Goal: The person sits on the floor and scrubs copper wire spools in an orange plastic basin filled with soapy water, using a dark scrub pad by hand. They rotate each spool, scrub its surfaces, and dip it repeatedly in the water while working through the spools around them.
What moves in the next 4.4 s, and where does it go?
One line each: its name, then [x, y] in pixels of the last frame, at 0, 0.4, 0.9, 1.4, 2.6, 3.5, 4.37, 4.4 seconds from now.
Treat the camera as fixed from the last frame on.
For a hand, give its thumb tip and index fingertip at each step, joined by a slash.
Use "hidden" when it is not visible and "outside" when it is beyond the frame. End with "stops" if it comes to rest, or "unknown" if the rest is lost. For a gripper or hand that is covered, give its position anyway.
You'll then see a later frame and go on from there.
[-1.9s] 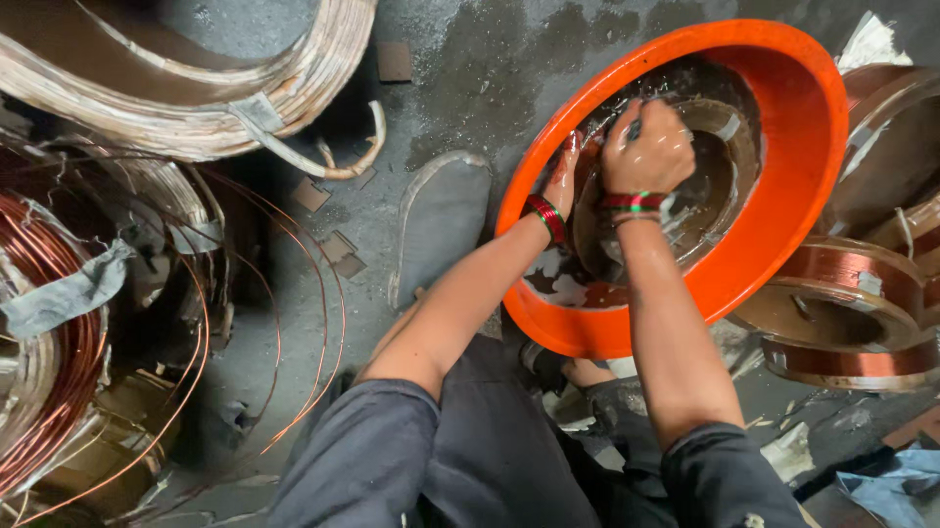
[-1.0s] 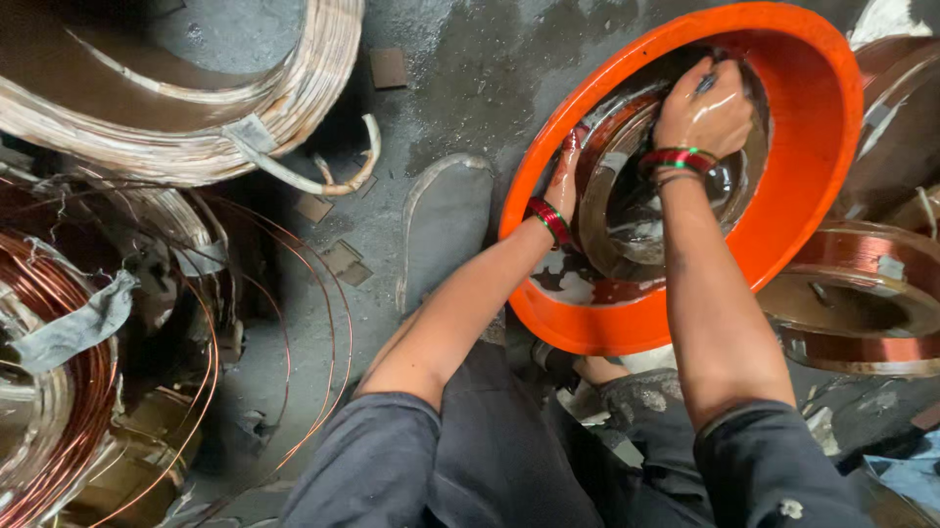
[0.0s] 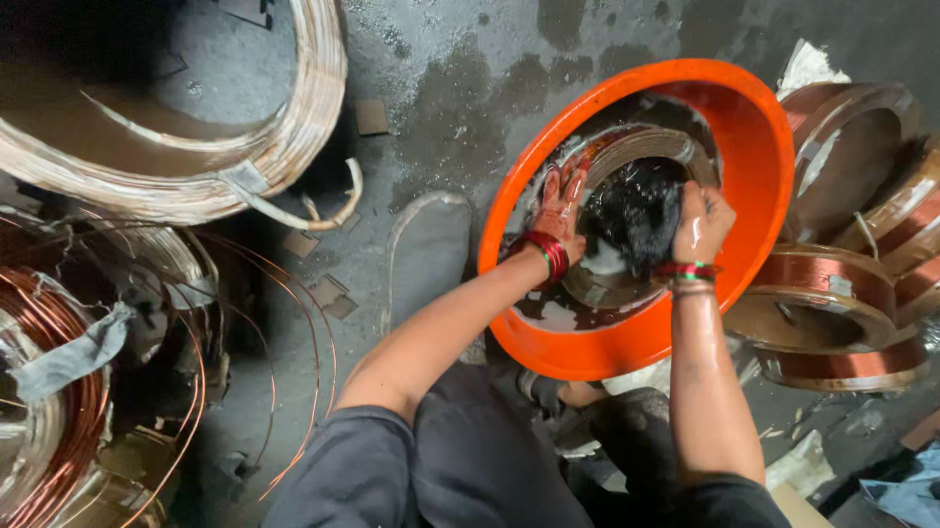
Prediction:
dark scrub pad: [654, 217] [631, 222] [600, 229] [606, 160] [640, 127] [625, 206] [631, 140] [621, 153]
left hand: [587, 239]/[581, 163] [637, 163]/[620, 96] [536, 160]/[575, 156] [544, 154]/[567, 140] [549, 159]/[569, 148] [614, 206]/[616, 131] [549, 179]/[563, 161] [549, 181]/[563, 161]
right hand: [690, 173]/[685, 198] [568, 220]/[587, 200] [587, 211]/[594, 217] [593, 145]/[605, 160] [621, 115]/[628, 134] [576, 190]/[589, 186] [609, 127]/[623, 142] [600, 135]/[615, 149]

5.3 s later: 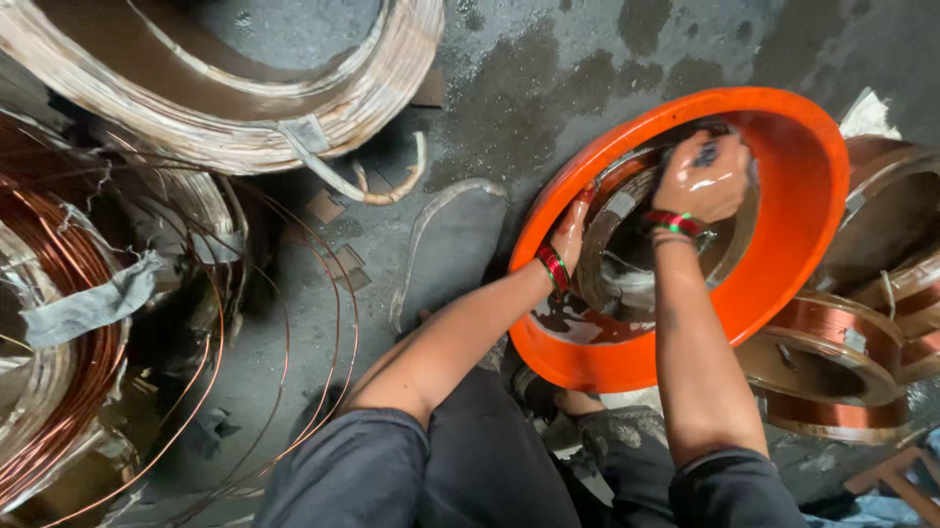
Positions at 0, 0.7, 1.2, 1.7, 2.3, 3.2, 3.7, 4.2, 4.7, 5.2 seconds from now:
dark scrub pad: [707, 153] [674, 257] [643, 216] [592, 233] [638, 168] [646, 168] [701, 131] [663, 144] [717, 154] [658, 211]
left hand: [578, 183]/[598, 168] [616, 232]/[648, 158] [604, 193]/[580, 167] [583, 167]/[601, 167] [595, 162]/[609, 150] [583, 166]/[603, 162] [576, 164]/[601, 158] [578, 172]/[593, 160] [619, 213]/[597, 172] [613, 222]/[618, 153]
right hand: [700, 132]/[711, 140] [705, 222]/[700, 238] [603, 202]/[624, 191] [581, 235]/[588, 224] [629, 150]/[642, 160] [647, 140]/[661, 158] [691, 124]/[698, 140] [655, 133]/[661, 144] [730, 118]/[734, 122] [648, 206]/[679, 197]

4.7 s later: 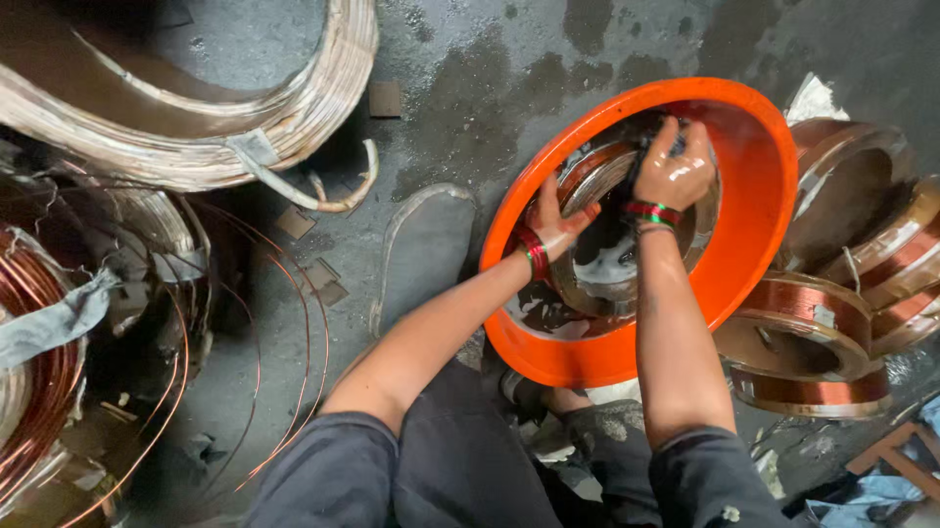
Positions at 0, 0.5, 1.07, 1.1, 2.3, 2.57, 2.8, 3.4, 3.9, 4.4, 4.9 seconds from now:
copper wire spool: [632, 227] [624, 231] [621, 228] [621, 227] [631, 229] [633, 227] [631, 226] [631, 233] [630, 231] [595, 222] [536, 201]
dark scrub pad: [676, 145] [628, 205] [626, 231] [618, 241] [559, 256] [586, 193] [614, 162] [595, 169] [637, 136] [608, 230] [563, 202]
left hand: [590, 210]/[566, 172] [586, 219]/[584, 153] [544, 175]/[553, 159] [544, 177]/[553, 159] [558, 174]/[569, 158] [561, 174]/[578, 160] [554, 178]/[572, 163] [551, 181]/[567, 171] [577, 201]/[558, 167] [541, 280]/[553, 212] [485, 281]/[489, 253]
right hand: [683, 110]/[689, 114] [617, 201]/[647, 191] [610, 238]/[622, 204] [611, 247]/[620, 211] [555, 223]/[562, 214] [578, 181]/[591, 176] [612, 158]/[621, 160] [600, 151]/[617, 149] [643, 130]/[657, 120] [608, 251]/[623, 224] [567, 218]/[575, 185]

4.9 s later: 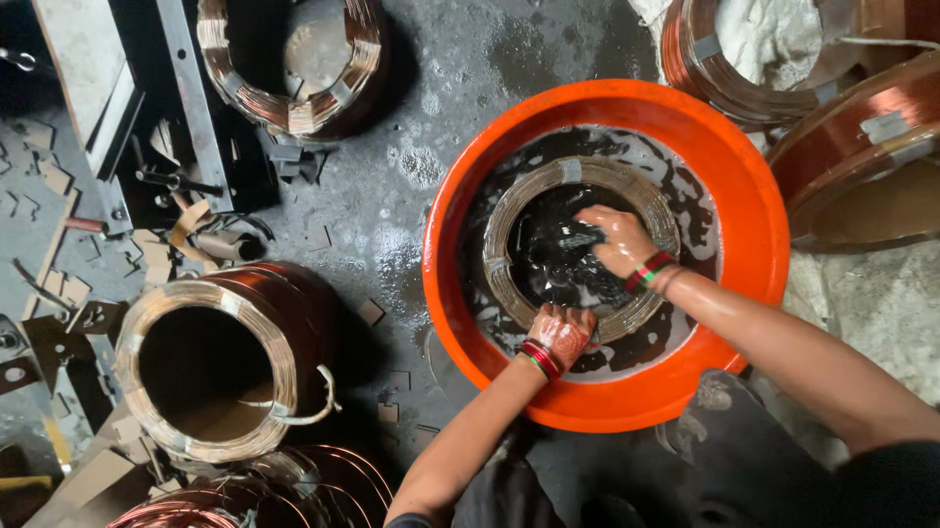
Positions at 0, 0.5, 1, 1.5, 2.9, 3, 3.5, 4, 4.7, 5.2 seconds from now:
copper wire spool: [580, 249] [583, 233] [594, 272] [581, 271] [644, 223] [651, 222] [651, 221] [647, 219] [624, 220] [630, 224]
dark scrub pad: [582, 239] [702, 219] [677, 215] [639, 275] [599, 233] [597, 221] [552, 203] [579, 148] [556, 188] [713, 200]
left hand: [597, 344]/[581, 319] [626, 307]/[593, 299] [512, 284]/[522, 275] [484, 295]/[499, 285] [533, 253]/[554, 233] [542, 249]/[563, 229] [547, 250]/[570, 230] [567, 240]/[570, 223] [586, 264]/[549, 222] [562, 260]/[545, 232]
right hand: [599, 246]/[577, 220] [705, 218]/[709, 166] [704, 220]/[688, 157] [675, 285]/[637, 243] [591, 255]/[586, 231] [575, 232]/[577, 208] [533, 185]/[548, 185] [565, 126]/[582, 130] [543, 169]/[551, 169] [757, 132]/[768, 150]

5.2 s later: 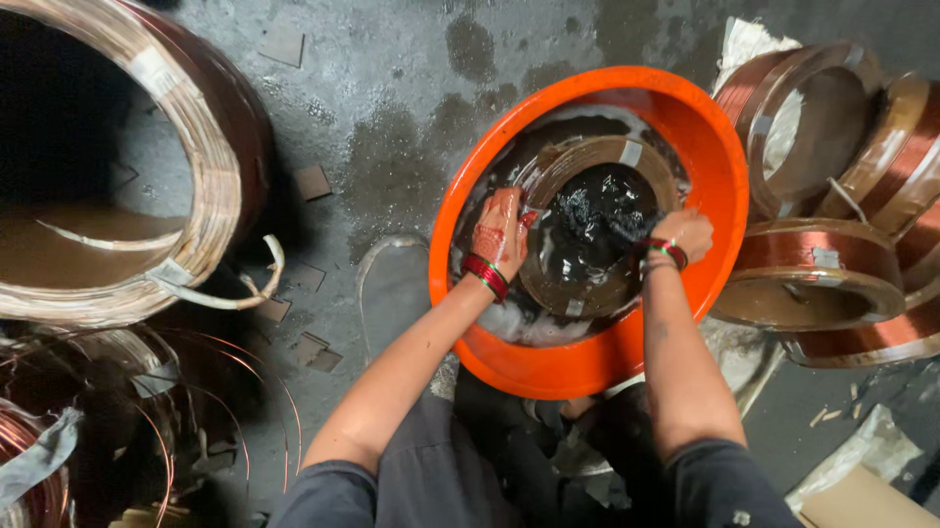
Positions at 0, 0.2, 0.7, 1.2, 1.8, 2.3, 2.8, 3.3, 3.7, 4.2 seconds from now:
dark scrub pad: [634, 232] [624, 136] [672, 240] [579, 200] [536, 263] [542, 225] [569, 174] [627, 168] [582, 233] [585, 199]
left hand: [516, 223]/[519, 190] [523, 218]/[520, 197] [504, 191]/[507, 182] [506, 164]/[505, 171] [518, 169]/[534, 177] [515, 161]/[522, 158] [520, 164]/[526, 163] [579, 238]/[533, 182] [582, 187]/[581, 134] [515, 186]/[528, 181]
right hand: [696, 200]/[690, 217] [644, 104]/[641, 118] [667, 232]/[687, 232] [552, 239]/[553, 205] [523, 261]/[530, 250] [531, 211]/[550, 216] [564, 150]/[577, 162] [662, 121]/[675, 142] [590, 187]/[607, 185] [568, 193]/[578, 177]

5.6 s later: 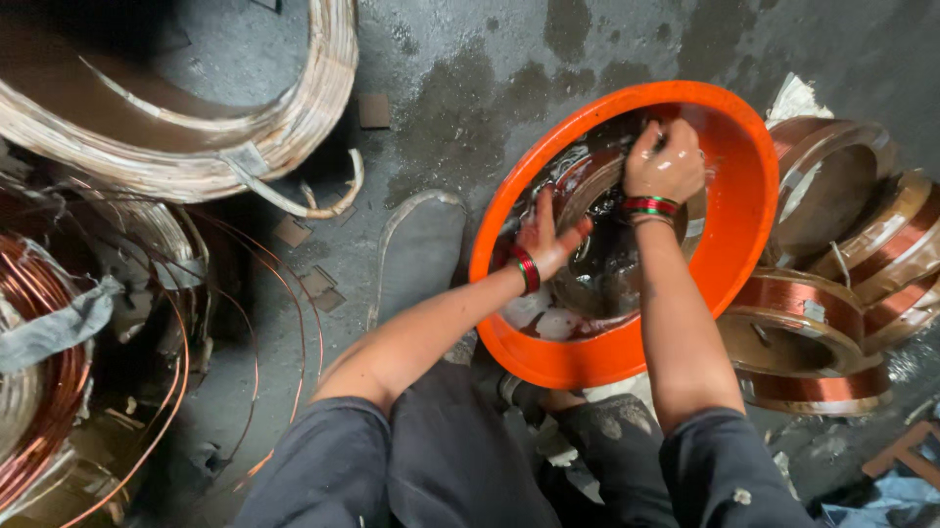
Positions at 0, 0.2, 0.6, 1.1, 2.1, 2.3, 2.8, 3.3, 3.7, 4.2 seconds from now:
dark scrub pad: [660, 142] [635, 228] [632, 211] [556, 246] [568, 225] [646, 143] [624, 164] [590, 185] [603, 180] [591, 178]
left hand: [588, 223]/[546, 175] [579, 252]/[568, 185] [635, 187]/[637, 150] [540, 190]/[559, 173] [548, 174]/[580, 172] [549, 175]/[574, 167] [558, 180]/[580, 171] [554, 184]/[565, 169] [549, 181]/[572, 176] [546, 182]/[562, 172]
right hand: [650, 128]/[658, 142] [653, 198]/[658, 208] [586, 209]/[600, 193] [544, 240]/[550, 236] [563, 202]/[577, 209] [629, 128]/[640, 148] [613, 144]/[628, 156] [580, 167]/[598, 175] [597, 159]/[608, 172] [599, 150]/[611, 161]

